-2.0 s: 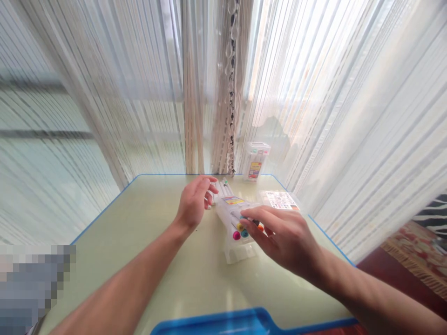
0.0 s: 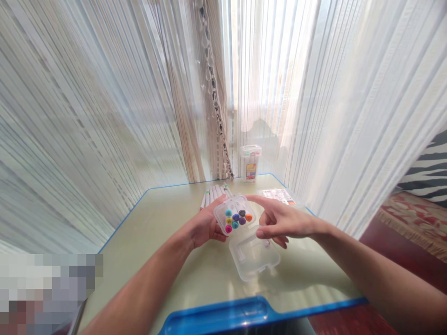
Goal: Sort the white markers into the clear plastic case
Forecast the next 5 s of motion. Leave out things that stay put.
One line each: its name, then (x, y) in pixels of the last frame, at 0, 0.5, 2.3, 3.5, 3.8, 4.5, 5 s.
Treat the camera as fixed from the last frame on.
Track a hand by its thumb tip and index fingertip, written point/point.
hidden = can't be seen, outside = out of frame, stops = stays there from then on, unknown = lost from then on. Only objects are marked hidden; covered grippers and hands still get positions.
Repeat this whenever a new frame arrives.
tall clear marker box: (234, 216) (233, 210) (218, 207) (235, 215) stops
right hand: (256, 236)/(240, 197) (262, 217)/(244, 191) (226, 196)/(219, 169) (247, 218)/(236, 189) (247, 221)/(236, 189) (244, 224)/(237, 191) (239, 223)/(237, 191)

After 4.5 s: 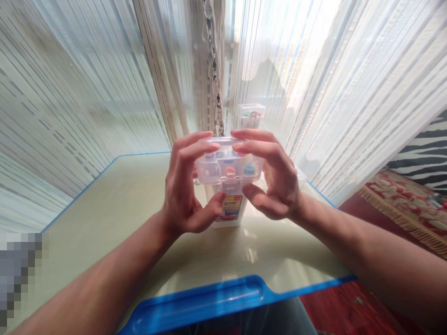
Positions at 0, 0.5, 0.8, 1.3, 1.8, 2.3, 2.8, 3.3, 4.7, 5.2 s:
tall clear marker box: (229, 182) (226, 181) (225, 180) (225, 182) (227, 182) (225, 184) (224, 190) (225, 193) (219, 183) (237, 160)
left hand: (236, 204)/(219, 150) (238, 199)/(220, 149) (232, 192)/(220, 150) (226, 175)/(219, 152) (232, 174)/(223, 151) (225, 173)/(229, 152) (223, 171)/(225, 152) (209, 140)/(215, 151) (213, 164)/(202, 141) (231, 172)/(223, 156)
right hand: (239, 196)/(232, 149) (232, 194)/(233, 150) (232, 192)/(233, 152) (232, 176)/(234, 153) (236, 174)/(233, 151) (235, 172)/(225, 148) (231, 170)/(222, 150) (229, 143)/(219, 148) (240, 140)/(228, 126) (250, 174)/(235, 155)

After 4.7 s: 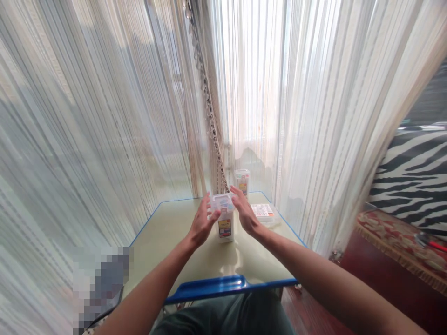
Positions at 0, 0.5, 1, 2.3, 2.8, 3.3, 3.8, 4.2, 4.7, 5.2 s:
tall clear marker box: (223, 218) (233, 204) (261, 178) stops
flat clear plastic case with handle: (263, 213) (263, 213) (263, 213) (263, 213) (263, 213) (263, 213) (263, 213) (263, 213) (259, 214) (234, 211)
left hand: (220, 209)/(215, 196) (229, 212)/(226, 203) (257, 185)/(253, 178) (264, 196)/(262, 185) (263, 196)/(262, 185) (264, 195)/(263, 186) (262, 196)/(260, 189) (241, 199)/(241, 199) (221, 214)/(224, 217) (231, 219)/(229, 203)
right hand: (232, 197)/(228, 188) (237, 213)/(231, 203) (264, 182)/(259, 179) (262, 187)/(259, 182) (263, 187)/(258, 180) (262, 187)/(259, 180) (267, 187)/(266, 180) (269, 183)/(267, 176) (256, 226)/(247, 199) (239, 222)/(230, 207)

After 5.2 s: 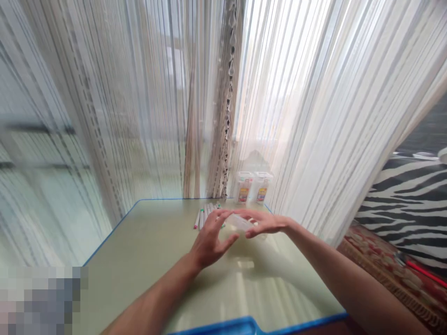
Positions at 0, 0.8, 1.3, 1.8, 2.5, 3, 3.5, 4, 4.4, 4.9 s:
flat clear plastic case with handle: (241, 224) (241, 227) (231, 227) (230, 237) (229, 239) (232, 253) (227, 239) (229, 226) (231, 227) (238, 266)
left hand: (235, 234)/(234, 213) (234, 231)/(226, 221) (225, 225)/(217, 219) (223, 223)/(215, 220) (213, 211)/(218, 216) (222, 225)/(222, 220) (211, 217)/(213, 214) (191, 204)/(190, 201) (195, 210)/(194, 204) (219, 229)/(219, 233)
right hand: (245, 237)/(230, 216) (244, 222)/(249, 221) (245, 219)/(243, 220) (241, 218)/(243, 217) (241, 223)/(240, 221) (239, 228)/(239, 225) (252, 237)/(248, 231) (253, 217)/(251, 218) (249, 214)/(246, 214) (246, 236)/(244, 240)

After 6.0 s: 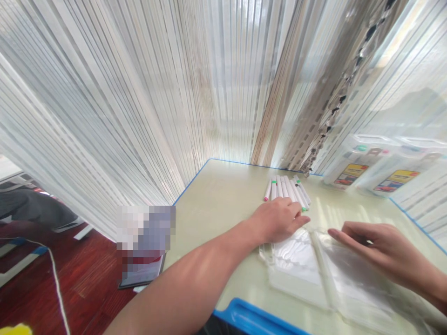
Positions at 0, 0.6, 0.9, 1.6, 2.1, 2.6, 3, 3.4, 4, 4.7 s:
white marker: (268, 191) (268, 191) (268, 191) (259, 180) (273, 173) (327, 204) (330, 203) (351, 209) (336, 220) (342, 200)
left hand: (310, 220)/(298, 221) (282, 190)/(274, 201) (258, 182)/(256, 188) (248, 182)/(249, 184) (257, 176)/(259, 174) (300, 200)/(301, 197) (305, 203)/(306, 203) (314, 217)/(315, 215) (343, 221)/(336, 219) (311, 193)/(312, 194)
right hand: (330, 233)/(362, 252) (347, 218)/(383, 249) (351, 213)/(389, 243) (353, 212)/(382, 242) (354, 208)/(361, 230) (357, 210)/(343, 211) (357, 209)/(348, 206) (361, 212)/(346, 200) (344, 229)/(331, 234) (379, 203)/(358, 204)

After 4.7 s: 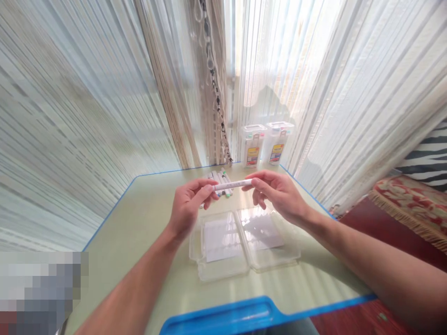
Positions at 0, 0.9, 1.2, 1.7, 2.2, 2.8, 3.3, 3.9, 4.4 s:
left hand: (214, 187)/(218, 186) (224, 190)/(224, 188) (211, 184)/(217, 183) (206, 187)/(215, 182) (215, 186)/(217, 183) (220, 186)/(217, 191) (233, 198)/(226, 195) (230, 195)/(229, 193) (214, 184)/(221, 185)
right hand: (250, 179)/(246, 183) (250, 183)/(245, 185) (257, 180)/(248, 181) (254, 181)/(248, 181) (251, 183)/(248, 181) (251, 179)/(246, 184) (243, 194)/(243, 191) (248, 186)/(242, 188) (253, 178)/(246, 182)

